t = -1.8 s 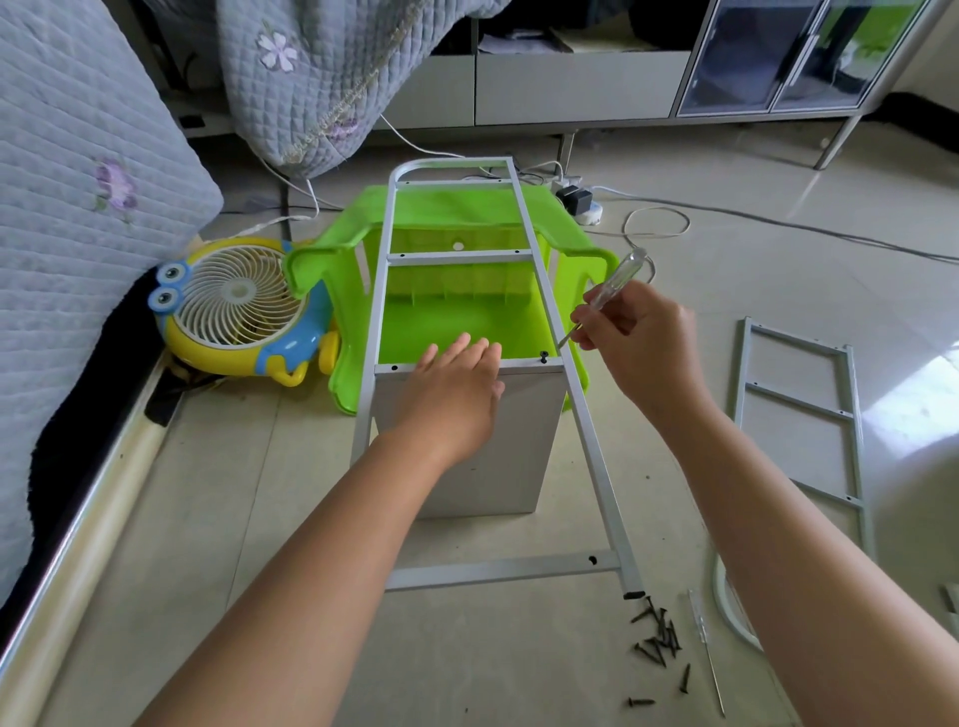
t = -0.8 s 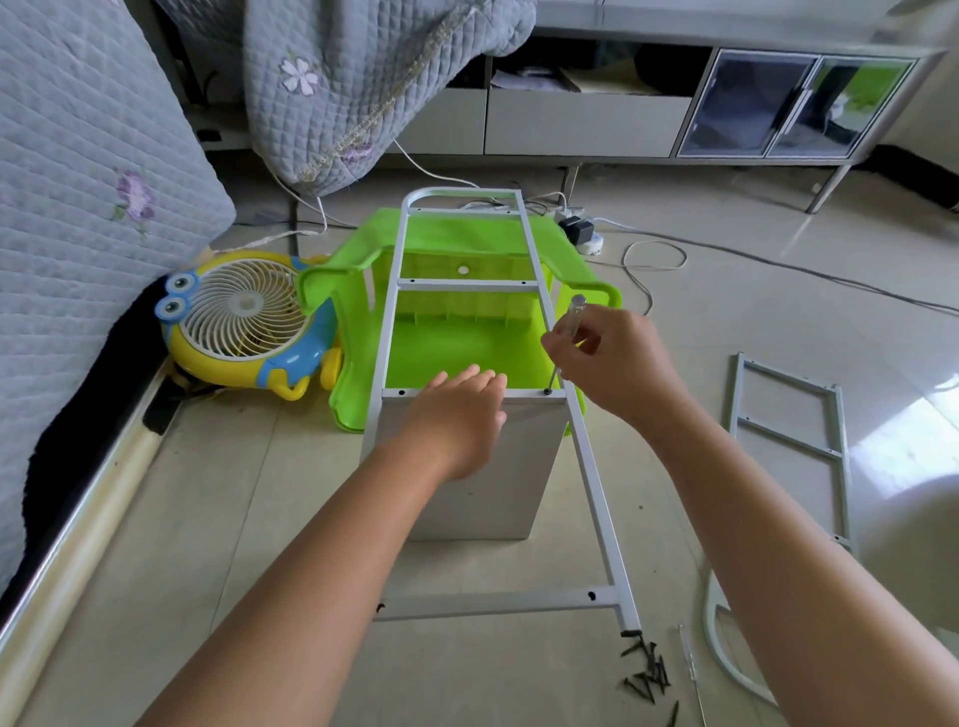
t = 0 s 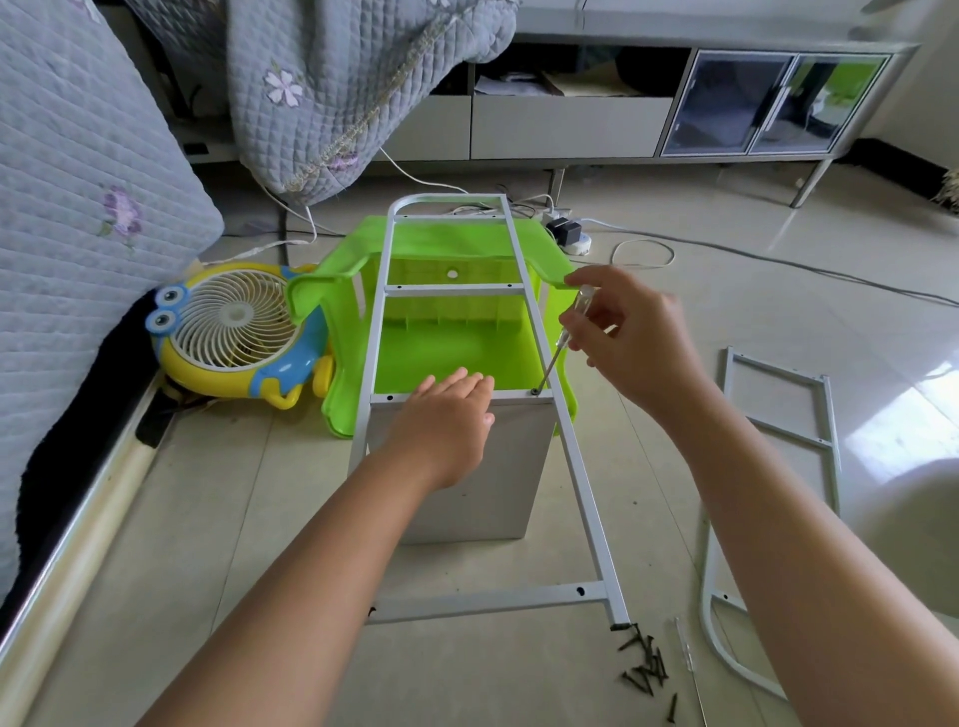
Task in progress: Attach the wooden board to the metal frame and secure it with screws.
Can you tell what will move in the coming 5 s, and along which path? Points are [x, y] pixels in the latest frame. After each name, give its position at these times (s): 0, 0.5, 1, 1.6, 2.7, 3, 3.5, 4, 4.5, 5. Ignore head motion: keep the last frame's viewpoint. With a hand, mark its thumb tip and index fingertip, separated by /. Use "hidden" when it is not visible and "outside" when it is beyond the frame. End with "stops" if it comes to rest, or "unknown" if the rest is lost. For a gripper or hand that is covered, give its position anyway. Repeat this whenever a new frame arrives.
clear-handled screwdriver: [565, 337] [560, 333] [564, 342] [557, 342] [553, 342] [544, 338] [549, 342] [548, 345] [567, 343] [570, 348]
left hand: [486, 402]/[490, 361] [487, 402]/[491, 362] [489, 404]/[491, 364] [489, 407]/[491, 368] [488, 406]/[493, 363] [486, 408]/[493, 362] [483, 411]/[491, 365] [482, 425]/[489, 370] [471, 428]/[491, 370] [488, 425]/[492, 372]
right hand: [563, 309]/[557, 280] [559, 306]/[552, 280] [554, 301]/[554, 295] [538, 277]/[563, 300] [540, 305]/[557, 303] [539, 313]/[533, 324] [551, 320]/[547, 320] [542, 319]/[553, 313] [573, 329]/[564, 318] [590, 296]/[614, 320]

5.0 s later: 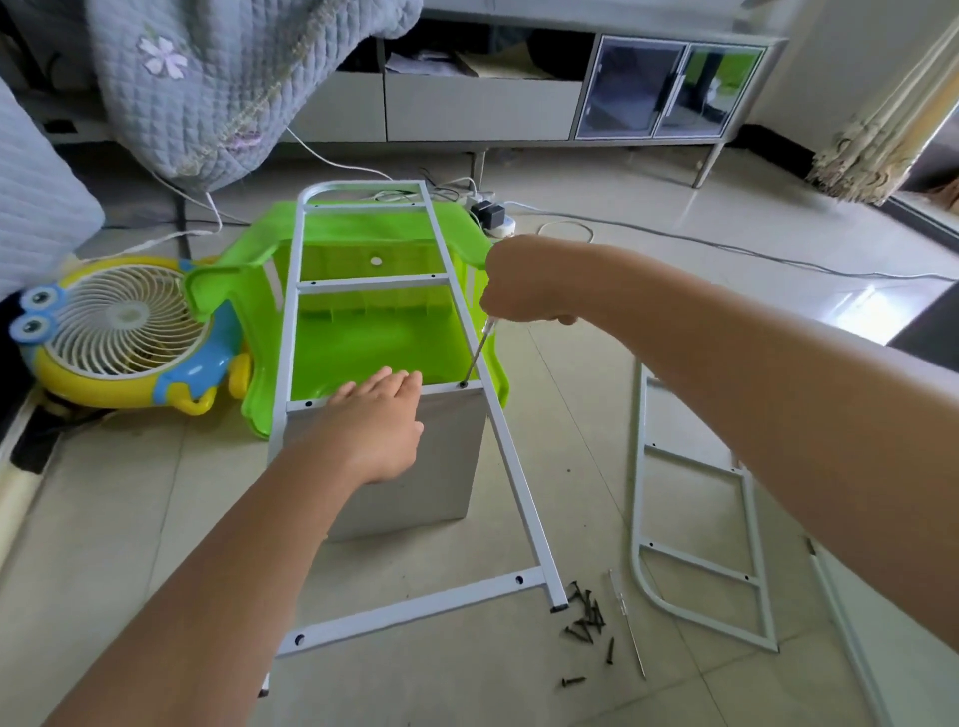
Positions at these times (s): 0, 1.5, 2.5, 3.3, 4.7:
clear-handled screwdriver: [489, 327] [556, 543] stops
black screw: hidden hidden [563, 442] [381, 373] [344, 395]
left hand: [416, 410]/[417, 357] [486, 391]/[450, 362] [465, 387]/[419, 358] [306, 405]/[310, 392] [271, 406]/[284, 347]
right hand: [504, 274]/[526, 296] [564, 571]/[561, 558] [571, 427]/[557, 421] [390, 350]/[375, 347] [349, 372]/[338, 366]

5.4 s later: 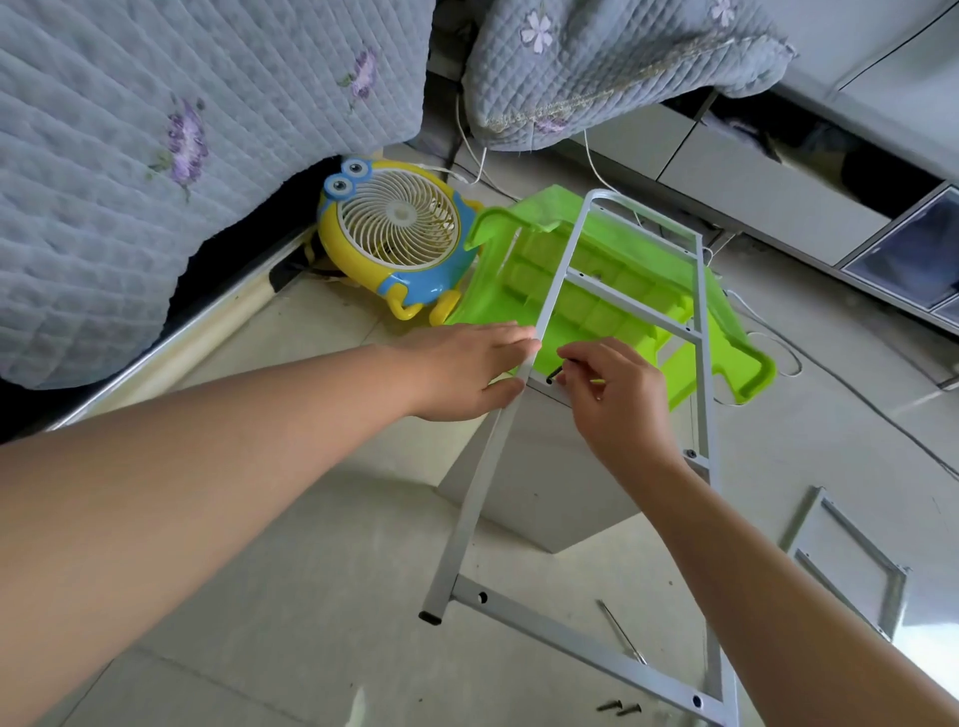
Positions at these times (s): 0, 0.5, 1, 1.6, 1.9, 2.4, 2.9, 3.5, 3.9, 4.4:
clear-handled screwdriver: [628, 640] [628, 640] [628, 640] [628, 640] [628, 640] [628, 640] [634, 645] [762, 400] [671, 347] [629, 322]
left hand: [526, 374]/[545, 335] [527, 376]/[546, 338] [525, 368]/[544, 322] [522, 369]/[545, 326] [535, 371]/[584, 315] [618, 466]/[655, 405] [618, 449]/[650, 397] [614, 364]/[611, 309] [540, 390]/[546, 339] [530, 378]/[543, 326]
right hand: [571, 357]/[553, 350] [564, 368]/[547, 360] [556, 375]/[543, 375] [560, 372]/[546, 342] [720, 397]/[703, 380] [661, 657]/[656, 648] [657, 677]/[649, 668] [769, 403]/[775, 392] [698, 315]/[702, 345] [650, 288]/[642, 309]

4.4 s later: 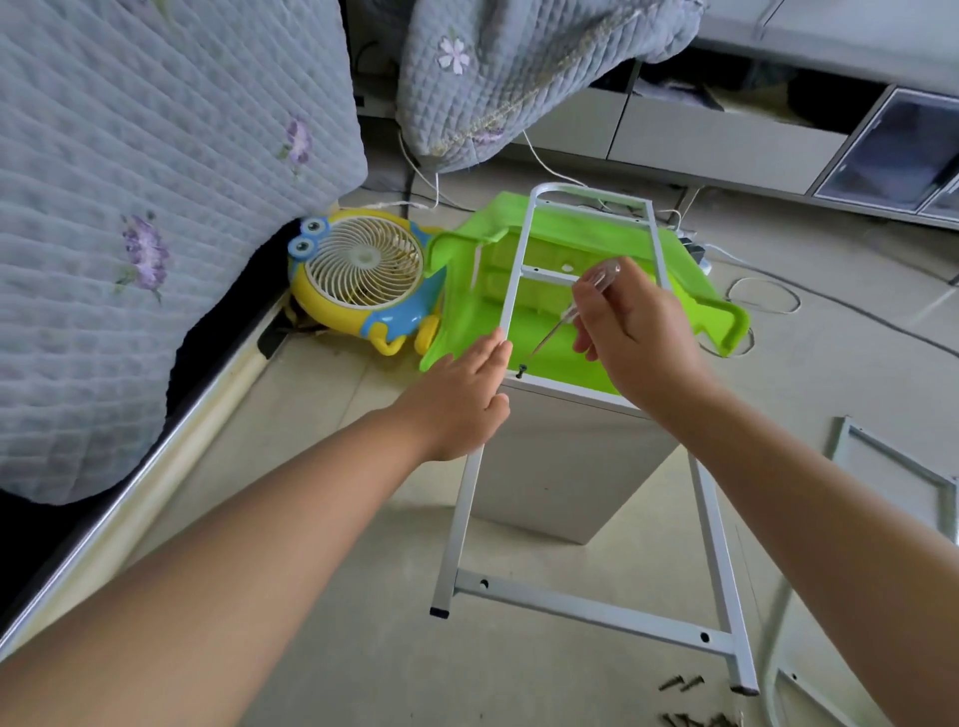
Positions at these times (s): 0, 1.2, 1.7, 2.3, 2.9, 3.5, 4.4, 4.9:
clear-handled screwdriver: [572, 312] [549, 328] [585, 327] [573, 324] [574, 325] [571, 327] [546, 316] [549, 326]
right hand: [574, 279]/[575, 299] [537, 300]/[545, 299] [593, 309]/[575, 311] [579, 306]/[566, 303] [577, 307]/[568, 303] [571, 305]/[561, 307] [520, 268]/[566, 290] [521, 285]/[569, 298]

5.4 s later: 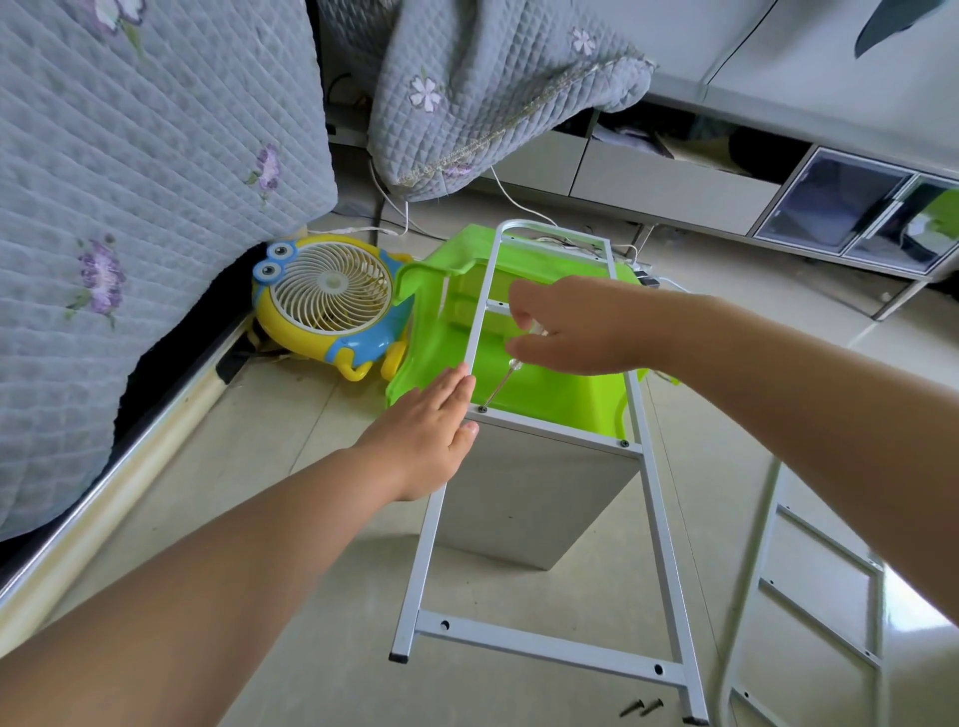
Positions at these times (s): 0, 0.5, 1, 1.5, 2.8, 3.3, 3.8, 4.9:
clear-handled screwdriver: [515, 363] [516, 366] [522, 371] [511, 368] [514, 367] [527, 379] [718, 402] [637, 669]
black screw: [482, 409] [488, 406] [483, 411] [478, 419] [486, 417] [492, 415] hidden [679, 481]
left hand: [473, 416]/[470, 364] [473, 416]/[472, 364] [472, 420]/[471, 368] [471, 425]/[471, 371] [472, 426]/[471, 372] [469, 425]/[470, 372] [513, 431]/[521, 373] [643, 461]/[601, 425]
right hand: [497, 332]/[525, 334] [512, 334]/[521, 334] [524, 340]/[541, 365] [511, 341]/[528, 357] [502, 355]/[513, 359] [537, 354]/[546, 374] [730, 407]/[715, 431] [650, 706]/[643, 674]

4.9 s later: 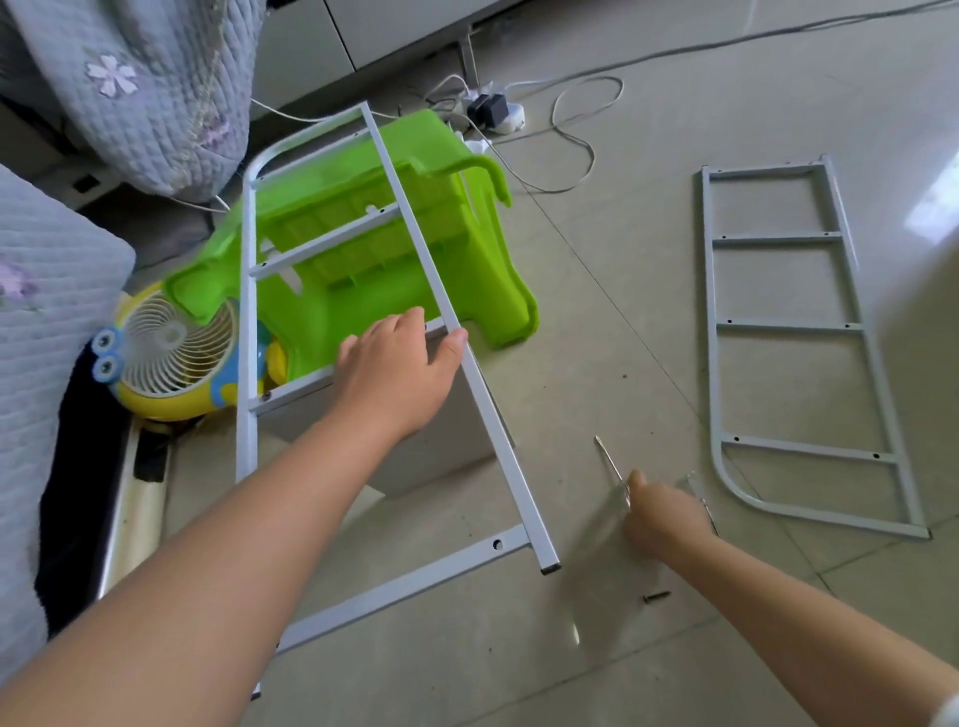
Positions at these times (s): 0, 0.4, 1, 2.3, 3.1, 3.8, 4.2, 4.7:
white metal ladder frame: [345, 319] [346, 317] [327, 342] [303, 375] [253, 367] [286, 378] [202, 399] [208, 516]
grey-white wooden board: [412, 442] [412, 442] [357, 446] [321, 483] [319, 486] [507, 445] [448, 430] [450, 503]
left hand: [457, 325]/[421, 312] [469, 329]/[437, 334] [428, 369]/[408, 374] [381, 400]/[318, 384] [333, 435]/[228, 404] [278, 521]/[278, 494] [190, 620]/[222, 500] [207, 692]/[245, 597]
right hand: [649, 504]/[638, 480] [656, 509]/[647, 495] [472, 458]/[470, 423] [452, 487]/[458, 498] [425, 481]/[445, 495] [570, 386]/[603, 384] [478, 344]/[544, 327] [455, 392]/[529, 351]

